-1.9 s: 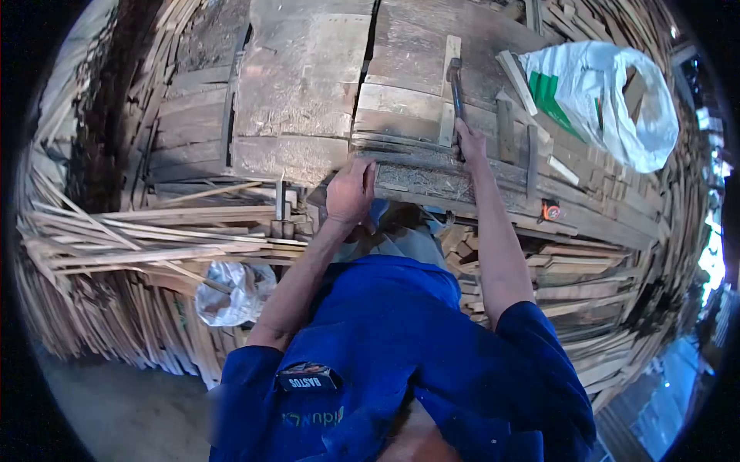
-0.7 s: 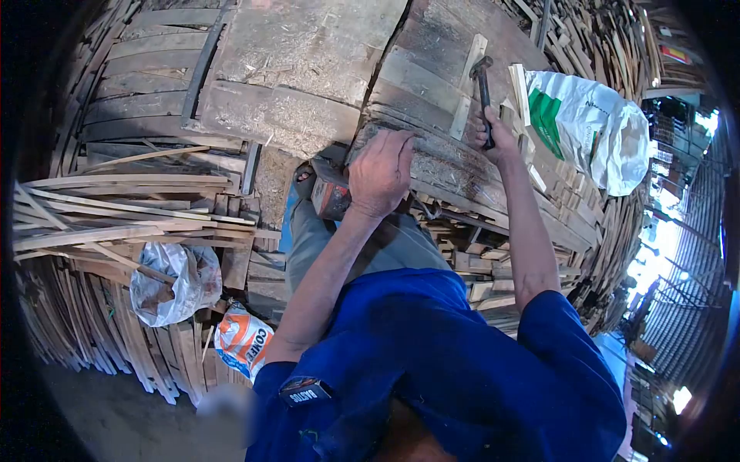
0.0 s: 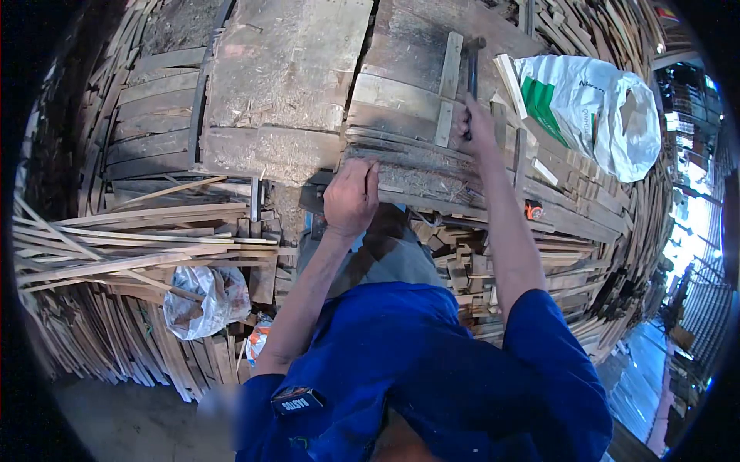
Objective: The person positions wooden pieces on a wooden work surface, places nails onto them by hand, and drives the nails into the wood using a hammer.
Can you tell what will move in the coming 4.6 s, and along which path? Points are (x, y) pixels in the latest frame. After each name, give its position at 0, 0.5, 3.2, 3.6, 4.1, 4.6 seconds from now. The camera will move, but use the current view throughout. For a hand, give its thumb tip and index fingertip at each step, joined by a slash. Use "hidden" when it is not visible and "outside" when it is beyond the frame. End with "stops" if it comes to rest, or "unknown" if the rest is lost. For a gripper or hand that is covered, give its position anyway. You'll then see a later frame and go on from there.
dark claw hammer: (473, 81) (473, 62) hidden (479, 76) (487, 111) (493, 110)
right hand: (469, 95)/(461, 103) (474, 72)/(468, 81) unknown

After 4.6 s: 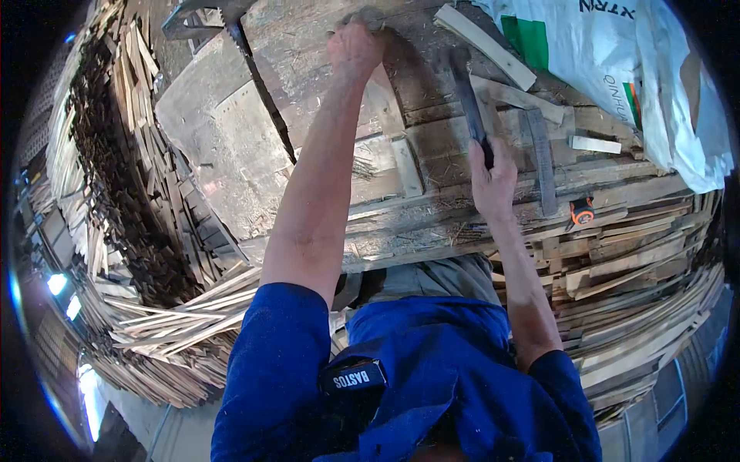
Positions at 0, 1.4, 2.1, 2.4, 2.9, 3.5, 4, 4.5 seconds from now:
pale wooden block: (380, 88) (390, 96) (389, 308) (407, 344) (408, 279) (318, 160) (330, 95) (324, 98)
flat grey wooden slat: (541, 159) (541, 159) (541, 159) (541, 159) (540, 159) (549, 146) (567, 153) (562, 183)
left hand: (385, 36)/(363, 28) (399, 43)/(373, 31) (357, 352)/(369, 324) (374, 369)/(359, 344) (388, 319)/(375, 295) (302, 183)/(314, 181) (323, 115)/(310, 106) (329, 122)/(306, 112)
right hand: (470, 145)/(477, 142) (370, 79)/(383, 73) (403, 347)/(386, 318) (387, 357)/(389, 336) (504, 236)/(516, 218) (539, 188)/(563, 183) (554, 185)/(573, 178) (461, 127)/(479, 115)

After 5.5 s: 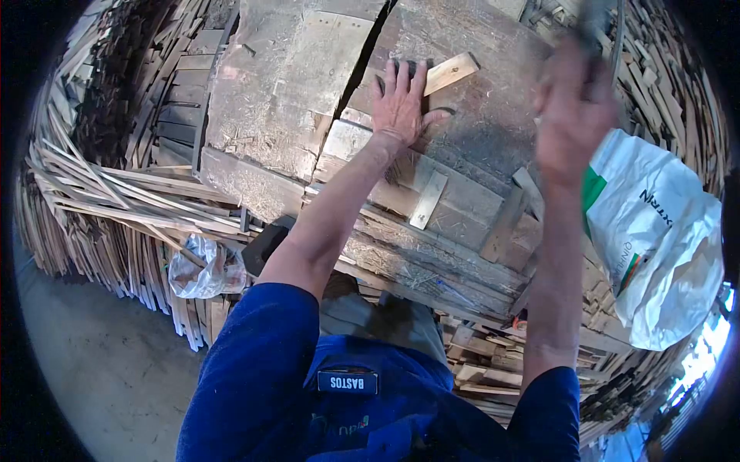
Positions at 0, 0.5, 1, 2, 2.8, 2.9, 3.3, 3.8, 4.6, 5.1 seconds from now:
dark claw hammer: (593, 29) (507, 55) (497, 80) (515, 127) (470, 242) (468, 243) (469, 254) stops
flat grey wooden slat: (532, 290) (532, 290) (532, 290) (532, 290) (532, 290) (532, 290) (532, 290) (535, 276) (463, 113) (519, 143)
right hand: (558, 53)/(547, 58) (498, 86)/(507, 93) (486, 95)/(502, 102) (501, 156)/(507, 161) (464, 281)/(477, 272) (465, 282)/(476, 274) (497, 286)/(507, 284) (534, 280)/(544, 275) (471, 114)/(479, 108) (523, 152)/(529, 150)

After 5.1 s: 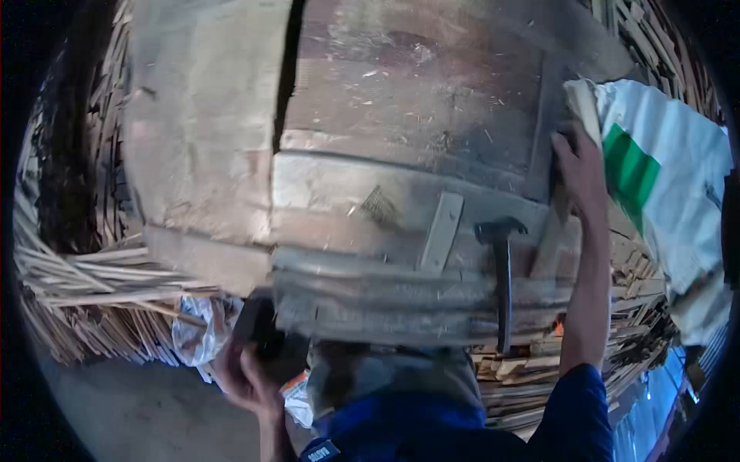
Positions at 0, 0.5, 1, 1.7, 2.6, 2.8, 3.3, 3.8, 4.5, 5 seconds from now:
flat grey wooden slat: (543, 121) (543, 121) (464, 93) (471, 99) (468, 102) (469, 104) (474, 99) (488, 89) (470, 104) (468, 109)
right hand: (556, 136)/(559, 129) (557, 133)/(558, 129) (471, 107)/(489, 107) (450, 115)/(493, 105) (449, 115)/(491, 102) (450, 114)/(490, 102) (455, 112)/(494, 100) (483, 107)/(493, 111) (455, 110)/(491, 104) (449, 112)/(486, 107)

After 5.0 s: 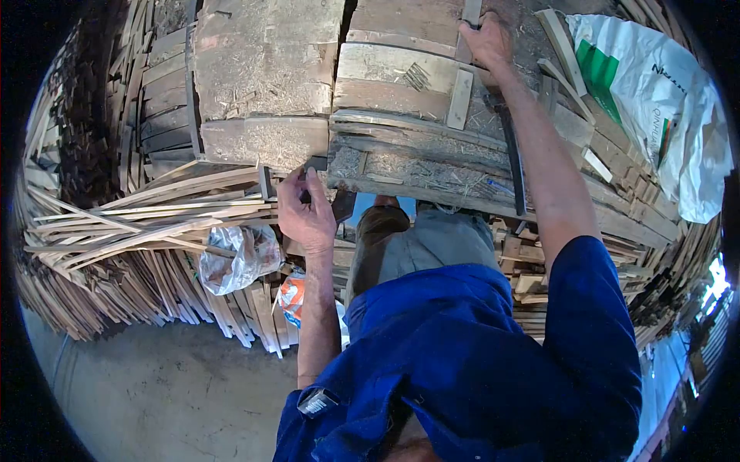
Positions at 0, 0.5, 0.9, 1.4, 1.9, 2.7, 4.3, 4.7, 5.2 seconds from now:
bunch of nails: (416, 77) (416, 77) (416, 77) (416, 77) (416, 77) hidden hidden (454, 174) (455, 173)
right hand: (458, 24)/(483, 24) (460, 23)/(484, 22) (458, 23)/(481, 22) (458, 23)/(483, 18) (448, 34)/(470, 28) (454, 170)/(454, 166) (543, 55)/(548, 51) (465, 180)/(471, 172) (463, 186)/(473, 178)

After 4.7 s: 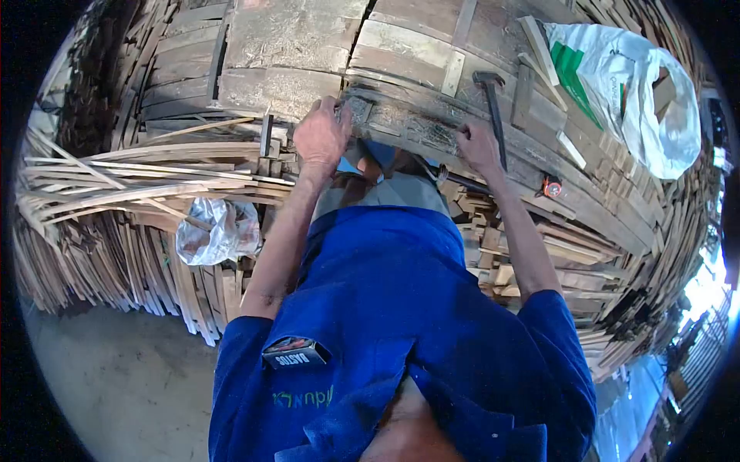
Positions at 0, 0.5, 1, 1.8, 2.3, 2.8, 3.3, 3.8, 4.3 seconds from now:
bunch of nails: (445, 132) (445, 133) (428, 125) (413, 155) (417, 147) (419, 138) (438, 109) (416, 107) (405, 133)
left hand: (348, 109)/(335, 109) (351, 110)/(338, 109) (416, 133)/(417, 135) (411, 155)/(410, 154) (425, 143)/(423, 140) (420, 136)/(412, 141) (430, 116)/(430, 115) (405, 118)/(401, 124) (399, 148)/(405, 131)
right hand: (456, 133)/(461, 129) (453, 143)/(461, 138) (437, 136)/(442, 137) (428, 163)/(424, 165) (430, 153)/(423, 150) (436, 145)/(433, 149) (452, 127)/(446, 133) (428, 116)/(424, 120) (418, 144)/(421, 158)

